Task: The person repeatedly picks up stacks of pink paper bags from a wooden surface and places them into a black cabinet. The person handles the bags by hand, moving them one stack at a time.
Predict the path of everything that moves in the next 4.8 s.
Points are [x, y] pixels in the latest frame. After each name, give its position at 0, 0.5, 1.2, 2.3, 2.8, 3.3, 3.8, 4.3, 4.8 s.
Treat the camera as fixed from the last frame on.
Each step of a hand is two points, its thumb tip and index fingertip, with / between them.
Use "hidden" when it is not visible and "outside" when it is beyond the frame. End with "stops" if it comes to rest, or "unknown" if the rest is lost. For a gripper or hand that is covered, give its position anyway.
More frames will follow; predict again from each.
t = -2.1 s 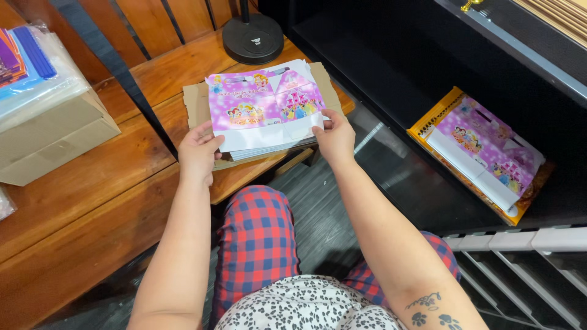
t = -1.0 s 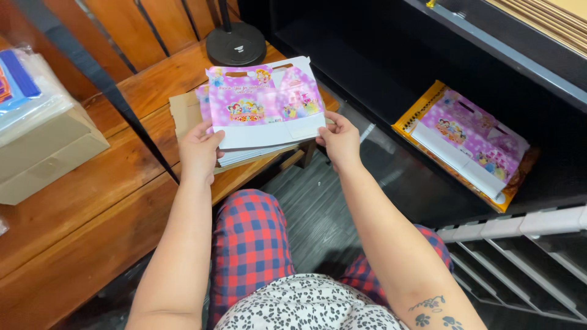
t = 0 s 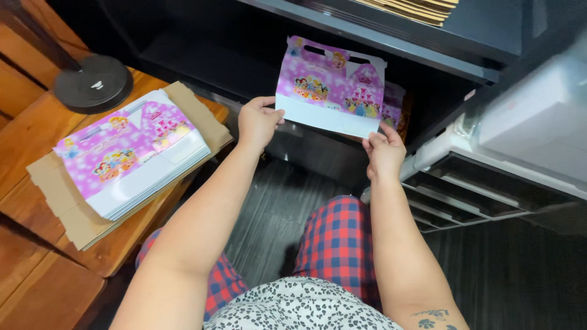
pink princess paper bag: [331, 87] [360, 92] [358, 98] [358, 100] [353, 101] stops
left hand: [281, 112]/[275, 101] [314, 107]/[308, 97] [315, 111]/[308, 104] [316, 113]/[308, 107] [287, 112]/[284, 107] [126, 154]/[122, 148] [66, 195]/[56, 194] [93, 190]/[75, 186] [92, 194]/[75, 188]
right hand: [373, 133]/[381, 123] [395, 132]/[404, 125] [394, 133]/[400, 130] [393, 138]/[397, 135] [381, 130]/[384, 124] [314, 124]/[315, 120] [213, 137]/[212, 132] [178, 141]/[185, 121] [175, 145]/[183, 125]

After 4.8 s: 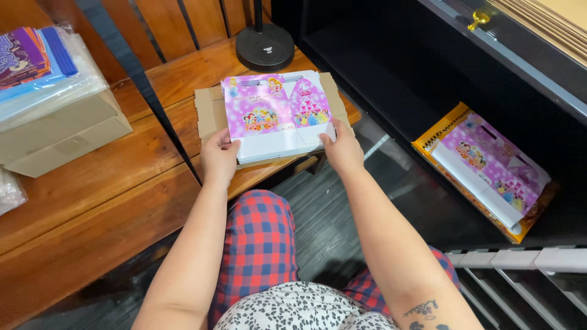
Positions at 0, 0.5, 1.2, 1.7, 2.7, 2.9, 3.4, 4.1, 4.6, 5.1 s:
pink princess paper bag: [278, 115] [278, 114] [278, 112] [278, 113] [278, 113] [277, 113] [277, 113] [278, 108] [283, 104] [305, 104]
left hand: [239, 142]/[228, 131] [237, 142]/[227, 128] [237, 138]/[227, 122] [240, 139]/[230, 123] [239, 139]/[229, 126] [239, 139]/[228, 126] [240, 138]/[229, 126] [241, 137]/[229, 119] [244, 135]/[232, 116] [262, 132]/[251, 113]
right hand: [322, 135]/[334, 120] [322, 135]/[333, 122] [322, 134]/[332, 122] [323, 134]/[333, 122] [323, 134]/[333, 122] [323, 134]/[333, 122] [322, 134]/[334, 122] [326, 132]/[335, 124] [336, 129]/[341, 122] [357, 139]/[364, 126]

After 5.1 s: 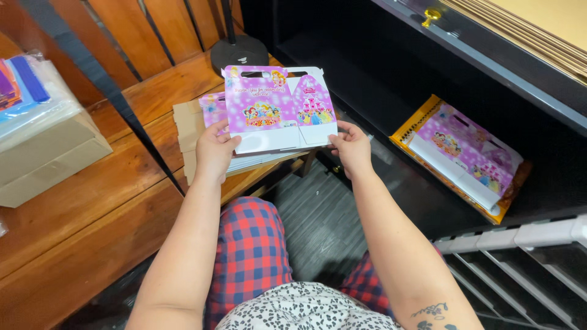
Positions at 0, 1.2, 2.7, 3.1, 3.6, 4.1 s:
pink princess paper bag: [280, 108] [468, 141] [472, 150] [471, 150] [473, 148] [459, 145]
left hand: [238, 138]/[227, 121] [421, 138]/[416, 129] [425, 146]/[419, 138] [424, 145]/[419, 138] [423, 141]/[416, 136] [295, 118]/[295, 111]
right hand: [331, 137]/[337, 124] [490, 198]/[505, 194] [502, 201]/[509, 201] [499, 202]/[507, 202] [503, 196]/[509, 194] [413, 143]/[414, 138]

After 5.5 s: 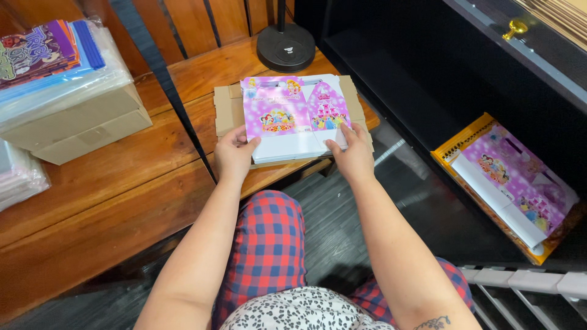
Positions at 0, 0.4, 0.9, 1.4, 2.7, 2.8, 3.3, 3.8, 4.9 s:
pink princess paper bag: [295, 116] [295, 116] [295, 114] [296, 115] [287, 111] [288, 112] [288, 111] [293, 109] [493, 155]
left hand: [259, 140]/[245, 129] [258, 141]/[244, 127] [258, 139]/[245, 124] [258, 135]/[247, 123] [237, 137]/[230, 125] [237, 137]/[229, 125] [238, 136]/[230, 124] [246, 134]/[237, 122] [442, 157]/[434, 146]
right hand: [329, 141]/[343, 124] [328, 142]/[342, 125] [329, 142]/[343, 126] [329, 141]/[344, 126] [337, 137]/[344, 129] [338, 138]/[344, 131] [338, 140]/[344, 132] [348, 140]/[351, 131] [528, 225]/[535, 219]

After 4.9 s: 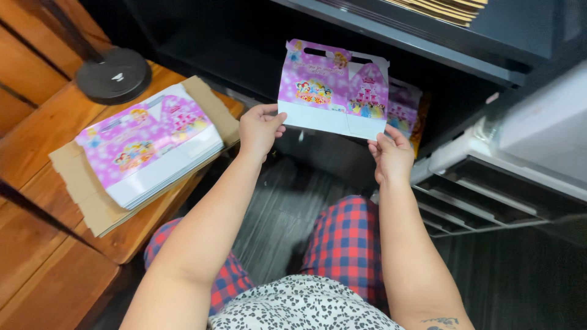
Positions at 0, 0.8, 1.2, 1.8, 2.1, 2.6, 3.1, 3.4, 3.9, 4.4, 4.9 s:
pink princess paper bag: [334, 91] [374, 98] [374, 99] [373, 99] [373, 99] [375, 98] [372, 98] stops
pink princess paper bag: [150, 144] [150, 144] [150, 144] [150, 144] [150, 144] [150, 144] [150, 144] [150, 144] [150, 144] [150, 144] [151, 132]
left hand: [284, 114]/[276, 108] [325, 107]/[321, 100] [325, 104]/[323, 98] [326, 109]/[323, 103] [330, 115]/[325, 104] [332, 115]/[327, 102] [327, 112]/[319, 100] [280, 119]/[274, 108] [115, 163]/[102, 156] [104, 172]/[99, 167] [109, 170]/[95, 164]
right hand: [381, 135]/[385, 127] [410, 136]/[416, 131] [410, 133]/[415, 129] [409, 140]/[414, 134] [397, 142]/[412, 138] [399, 141]/[413, 139] [406, 143]/[414, 139] [383, 129]/[386, 123] [296, 108]/[296, 103] [209, 126]/[212, 110] [195, 135]/[203, 112]

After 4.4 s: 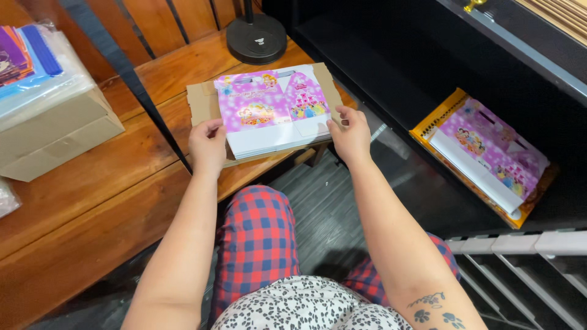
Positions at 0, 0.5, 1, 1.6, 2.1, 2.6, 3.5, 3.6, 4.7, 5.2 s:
pink princess paper bag: [272, 109] [273, 107] [272, 107] [272, 108] [273, 108] [274, 107] [273, 104] [272, 102] [261, 101] [273, 103]
left hand: [223, 128]/[221, 122] [231, 129]/[223, 119] [232, 130]/[220, 115] [235, 121]/[223, 120] [236, 117]/[227, 117] [236, 117]/[221, 114] [237, 129]/[228, 117] [236, 128]/[227, 116] [219, 130]/[211, 118] [231, 128]/[225, 116]
right hand: [329, 123]/[338, 109] [315, 126]/[328, 107] [314, 126]/[331, 109] [314, 127]/[330, 111] [314, 127]/[330, 110] [314, 126]/[330, 110] [314, 126]/[331, 110] [314, 126]/[330, 110] [316, 124]/[322, 113] [329, 133]/[334, 123]

